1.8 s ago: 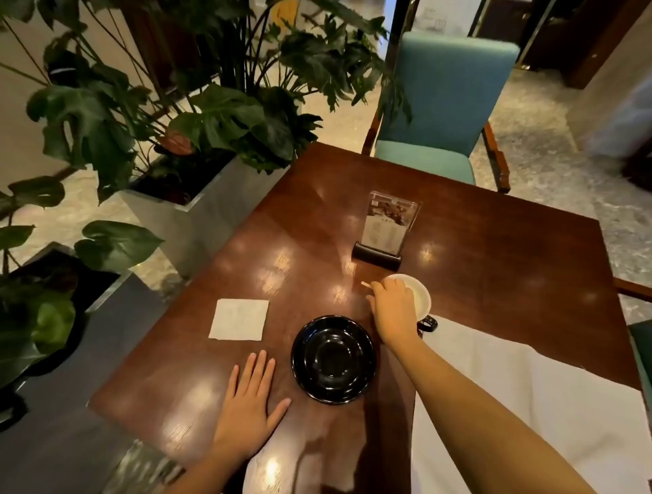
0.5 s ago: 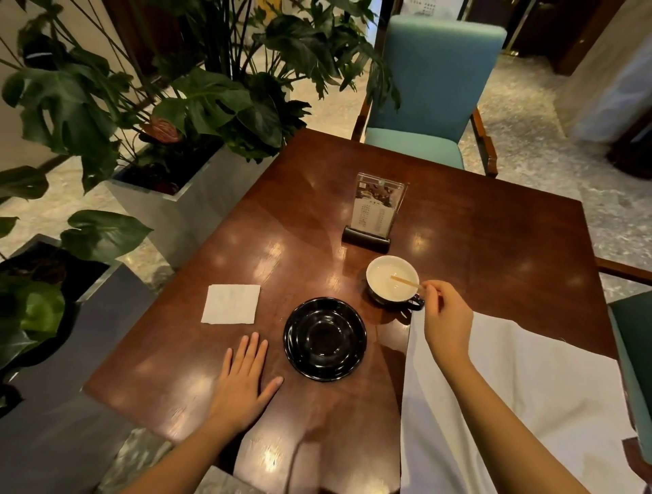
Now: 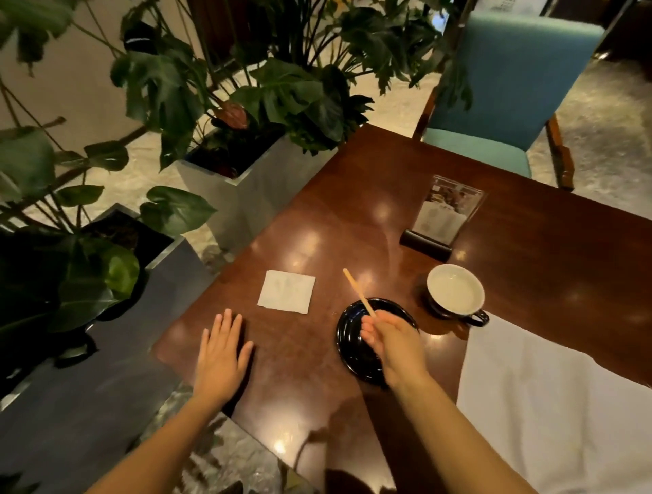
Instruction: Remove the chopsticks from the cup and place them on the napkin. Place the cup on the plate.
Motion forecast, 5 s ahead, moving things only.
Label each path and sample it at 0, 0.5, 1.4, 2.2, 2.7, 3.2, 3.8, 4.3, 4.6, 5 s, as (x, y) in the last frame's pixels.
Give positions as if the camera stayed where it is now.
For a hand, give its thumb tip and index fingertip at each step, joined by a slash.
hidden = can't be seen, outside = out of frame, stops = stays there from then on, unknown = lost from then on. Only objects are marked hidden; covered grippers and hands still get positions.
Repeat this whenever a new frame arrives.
wooden stir stick (chopstick): (360, 293) (301, 303) (276, 309) stops
black cup with white interior: (454, 293) (454, 293) (454, 293) (454, 293) (454, 293) (454, 291) (442, 294) (384, 324) (382, 329) (382, 330)
left hand: (251, 338)/(236, 315) (234, 333)/(224, 317) (234, 338)/(224, 317) (289, 375)/(266, 349) (299, 380)/(274, 355) stops
right hand: (372, 321)/(371, 313) (299, 323)/(292, 325) (270, 319)/(264, 335) (409, 337)/(427, 334) (475, 323)/(479, 314) (478, 314)/(471, 317) (471, 320)/(463, 319) (414, 350)/(408, 343) stops

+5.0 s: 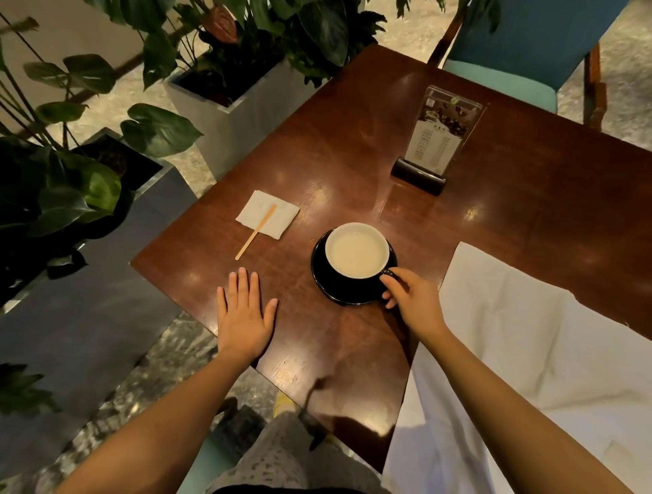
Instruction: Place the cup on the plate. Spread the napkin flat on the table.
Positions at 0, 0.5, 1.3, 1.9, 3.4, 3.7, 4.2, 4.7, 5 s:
black cup with white interior: (357, 253) (356, 253) (336, 246) stops
white cloth napkin: (530, 377) (530, 377) (520, 396) (518, 338) (527, 333) (531, 340) (536, 340) (541, 344) (541, 345)
left hand: (273, 297)/(251, 273) (281, 302)/(266, 276) (452, 384)/(449, 356) (504, 282)/(505, 258) (500, 302)/(497, 273) (509, 306)/(507, 275) (465, 353)/(469, 319) (453, 385)/(475, 362) (456, 391)/(475, 368)
right hand: (386, 275)/(383, 267) (384, 275)/(384, 268) (508, 356)/(516, 357) (535, 294)/(542, 278) (610, 388)/(640, 375) (620, 433)/outside (499, 418)/(514, 382) outside/(610, 487) outside

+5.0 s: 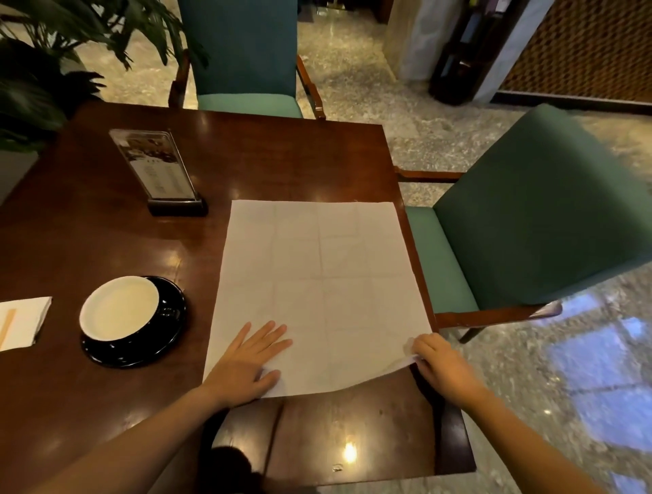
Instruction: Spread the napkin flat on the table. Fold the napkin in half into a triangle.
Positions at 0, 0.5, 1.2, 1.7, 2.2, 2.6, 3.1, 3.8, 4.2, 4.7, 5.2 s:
white cloth napkin: (323, 290) (300, 272) (281, 260) (282, 269) (280, 261) (280, 262) (282, 252) (295, 174) (323, 177) (316, 222) (303, 230)
left hand: (282, 369)/(290, 339) (327, 273)/(332, 269) (232, 196)/(235, 197) (227, 210)/(232, 208) (238, 196)/(231, 207) (244, 199)/(241, 201) (241, 179)/(242, 182) (289, 95)/(287, 100) (316, 81)/(318, 83) (267, 155)/(267, 157) (245, 186)/(250, 188)
right hand: (418, 363)/(415, 359) (334, 263)/(335, 265) (244, 186)/(246, 189) (245, 202)/(240, 200) (240, 197)/(246, 201) (243, 197)/(249, 198) (295, 202)/(307, 204) (386, 188)/(393, 198) (409, 150)/(406, 163) (399, 151)/(398, 157) (361, 159)/(359, 155)

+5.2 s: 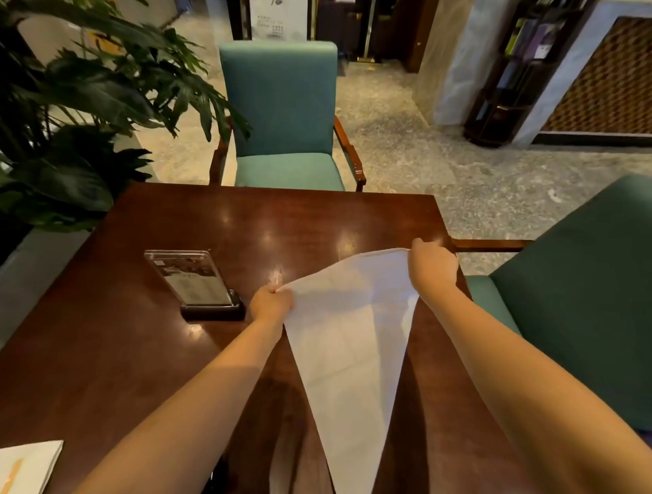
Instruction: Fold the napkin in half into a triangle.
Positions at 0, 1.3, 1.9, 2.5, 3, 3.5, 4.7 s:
white cloth napkin: (354, 336) (348, 342) (350, 352) (363, 348) (358, 344) stops
left hand: (289, 291)/(294, 292) (342, 222)/(341, 219) (287, 294)/(287, 285) (312, 287)/(319, 270) (339, 299)/(338, 273) (336, 298)/(332, 287) (347, 312)/(345, 286)
right hand: (427, 261)/(423, 253) (398, 321)/(400, 322) (405, 339)/(403, 337) (418, 328)/(410, 313) (373, 306)/(378, 284) (343, 284)/(347, 265) (378, 331)/(381, 304)

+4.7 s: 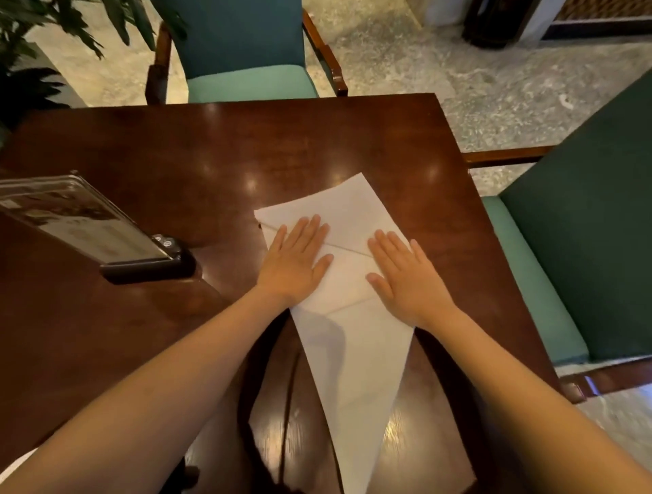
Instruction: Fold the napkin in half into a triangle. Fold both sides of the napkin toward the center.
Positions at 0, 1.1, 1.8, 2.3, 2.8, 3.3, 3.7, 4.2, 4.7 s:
white cloth napkin: (346, 290) (350, 308) (349, 305) (356, 299) (342, 267) (344, 262) (352, 260) stops
left hand: (329, 252)/(324, 219) outside/(358, 463) outside (308, 360)/(334, 361) (247, 252)/(254, 244) (262, 240)/(263, 232) (274, 255)/(273, 243) (277, 251)/(273, 258) (284, 252)/(273, 243)
right hand: (370, 272)/(373, 238) (405, 394)/(387, 340) (408, 381)/(385, 338) (425, 360)/(406, 341) (429, 288)/(430, 290) (433, 276)/(431, 285) (444, 256)/(439, 261) (354, 321)/(363, 290) (355, 322)/(363, 289)

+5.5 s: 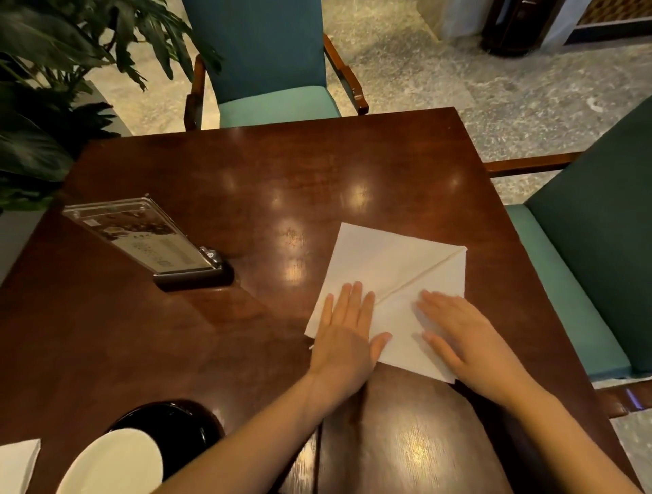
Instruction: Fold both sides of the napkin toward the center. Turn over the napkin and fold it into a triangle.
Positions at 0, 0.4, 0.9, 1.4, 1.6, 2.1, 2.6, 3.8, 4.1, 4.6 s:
white cloth napkin: (394, 293) (391, 291) (387, 301) (396, 312) (396, 313) (398, 317) (390, 333) (416, 327) (383, 346) (383, 351)
left hand: (384, 333)/(366, 303) (365, 319)/(353, 290) (371, 331)/(359, 305) (392, 353)/(383, 325) (398, 364)/(381, 328) (327, 269)/(329, 255) (315, 299)/(311, 301) (272, 278)/(279, 272) (284, 317)/(284, 309) (383, 414)/(380, 387)
right hand: (425, 332)/(414, 298) (385, 308)/(380, 274) (434, 248)/(448, 222) (409, 351)/(403, 313) (410, 354)/(402, 313) (475, 341)/(484, 316) (474, 342)/(472, 345) (556, 275)/(546, 284) (464, 312)/(464, 311) (396, 413)/(401, 387)

